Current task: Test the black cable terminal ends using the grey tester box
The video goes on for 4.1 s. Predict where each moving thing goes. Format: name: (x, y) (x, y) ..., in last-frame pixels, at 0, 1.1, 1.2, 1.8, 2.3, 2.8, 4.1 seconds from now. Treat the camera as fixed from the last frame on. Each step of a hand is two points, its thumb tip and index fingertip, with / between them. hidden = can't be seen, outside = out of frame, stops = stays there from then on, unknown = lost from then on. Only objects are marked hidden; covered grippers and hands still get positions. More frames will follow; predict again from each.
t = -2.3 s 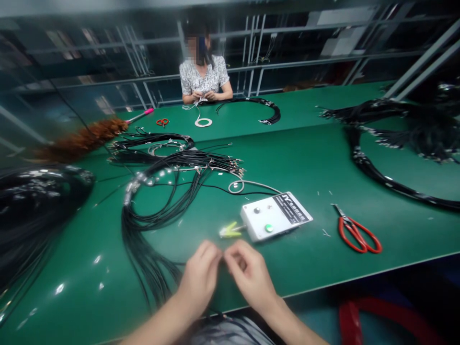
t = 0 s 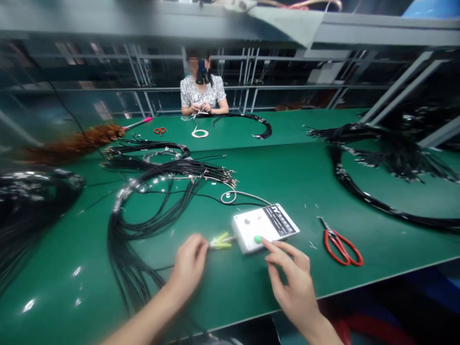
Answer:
black cable with terminal end: (165, 267) (151, 236) (156, 214) (176, 224) stops
black cable with terminal end: hidden hidden (181, 280) (165, 273) (165, 273) (162, 276) (159, 274)
left hand: (207, 243)/(209, 252) (173, 227)/(164, 238) (158, 200)/(159, 208) (205, 305)/(208, 315) (210, 298)/(217, 309) (207, 292)/(212, 300) (208, 284)/(207, 297)
right hand: (272, 260)/(266, 260) (251, 278)/(242, 274) (250, 277)/(242, 274) (242, 282)/(236, 277) (228, 289)/(222, 298) (217, 284)/(219, 295) (210, 278)/(209, 282)

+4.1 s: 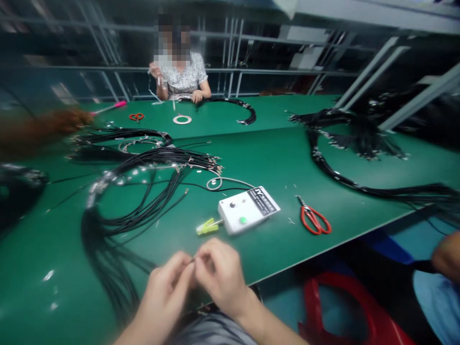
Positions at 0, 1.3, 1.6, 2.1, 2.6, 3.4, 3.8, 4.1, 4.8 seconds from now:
red-handled scissors: (313, 217) (297, 248) (209, 276) (206, 269) (223, 276) (303, 212) stops
black cable with terminal end: (145, 264) (124, 272) (120, 271) (120, 273) (127, 265) (144, 265) (143, 267) (143, 267) (141, 264)
left hand: (196, 266)/(196, 278) (166, 260)/(177, 243) (161, 266)/(173, 246) (161, 269)/(173, 247) (170, 266)/(177, 243) (194, 271)/(199, 274) (191, 275)/(198, 280) (192, 271)/(197, 276) (198, 258)/(200, 261)
right hand: (198, 260)/(197, 264) (302, 240)/(268, 245) (189, 292)/(204, 272) (196, 269)/(208, 268) (206, 285)/(217, 276) (220, 261)/(217, 260) (198, 267)/(201, 266) (207, 257)/(204, 261) (192, 262)/(196, 267)

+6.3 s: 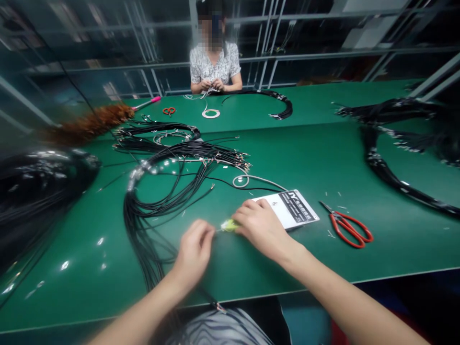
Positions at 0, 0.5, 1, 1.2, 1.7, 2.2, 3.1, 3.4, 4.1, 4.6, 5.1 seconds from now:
black cable with terminal end: (171, 249) (173, 252) (174, 251) (173, 252) (172, 253) (162, 253) (169, 202) (177, 194) (191, 212) stops
black cable with terminal end: hidden hidden hidden hidden hidden hidden hidden hidden (164, 248) (170, 240) (167, 244)
left hand: (212, 230)/(215, 238) (218, 227)/(220, 235) (218, 226)/(221, 233) (218, 226)/(220, 232) (217, 227)/(220, 233) (211, 244)/(209, 232) (195, 198)/(187, 184) (186, 187)/(178, 179) (203, 276)/(210, 280) (213, 267)/(222, 268) (211, 261)/(218, 262)
right hand: (233, 225)/(237, 225) (234, 221)/(239, 226) (235, 223)/(238, 225) (238, 225)/(235, 219) (285, 242)/(276, 242) (255, 261)/(250, 247) (237, 260)/(231, 255) (236, 254)/(230, 256) (235, 263)/(227, 263) (234, 259)/(228, 270) (232, 261)/(228, 258)

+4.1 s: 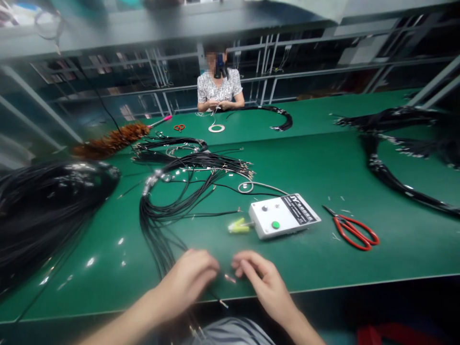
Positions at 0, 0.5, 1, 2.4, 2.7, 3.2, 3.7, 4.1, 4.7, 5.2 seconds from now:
black cable with terminal end: (178, 243) (184, 235) (182, 238) (181, 242) (179, 241) stops
left hand: (213, 269)/(219, 273) (222, 258)/(230, 261) (220, 254)/(226, 256) (217, 253)/(222, 266) (217, 247)/(217, 265) (216, 245)/(216, 264) (213, 241)/(213, 259) stops
right hand: (242, 258)/(234, 260) (240, 252)/(236, 263) (239, 254)/(235, 250) (227, 244)/(227, 249) (222, 246)/(224, 258) (220, 241)/(221, 246) (217, 240)/(216, 251) (213, 242)/(213, 250) (216, 236)/(216, 240) (217, 243)/(217, 243)

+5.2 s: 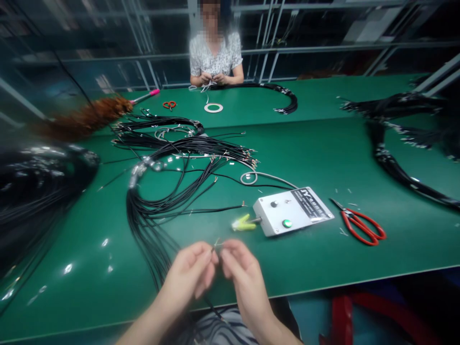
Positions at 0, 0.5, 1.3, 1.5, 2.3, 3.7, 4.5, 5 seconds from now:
black cable with terminal end: (174, 246) (175, 248) (189, 258) (195, 260) (184, 256) (191, 247) (192, 250) (190, 254)
left hand: (215, 249)/(216, 264) (217, 252)/(216, 268) (226, 257)/(229, 259) (232, 259)/(240, 260) (224, 245)/(226, 254) (228, 226)/(231, 234) stops
right hand: (223, 249)/(221, 247) (215, 248)/(213, 248) (231, 256)/(232, 266) (237, 253)/(238, 262) (246, 249)/(243, 250) (245, 220)/(251, 224) (245, 226)/(246, 222) (301, 249)/(296, 239)

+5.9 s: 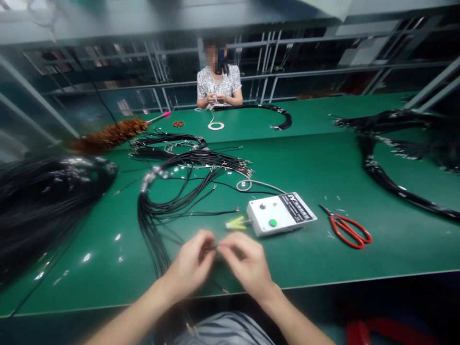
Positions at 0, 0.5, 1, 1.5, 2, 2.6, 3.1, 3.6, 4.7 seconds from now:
black cable with terminal end: (172, 243) (183, 217) (198, 197) (201, 206) stops
black cable with terminal end: (209, 279) (209, 279) (209, 279) (185, 235) (183, 238) (182, 239) (178, 239) (180, 239) (182, 242)
left hand: (211, 249)/(216, 245) (204, 213)/(204, 201) (201, 216)/(202, 215) (217, 258)/(221, 262) (221, 252)/(223, 260) (222, 250)/(223, 258) (220, 246)/(218, 254) (222, 246)/(221, 242) (221, 246)/(224, 252)
right hand: (222, 245)/(219, 249) (240, 249)/(238, 243) (238, 248)/(235, 245) (234, 256)/(235, 268) (225, 252)/(228, 257) (226, 245)/(227, 249) (230, 246)/(230, 242) (221, 241)/(218, 245) (228, 247)/(229, 251)

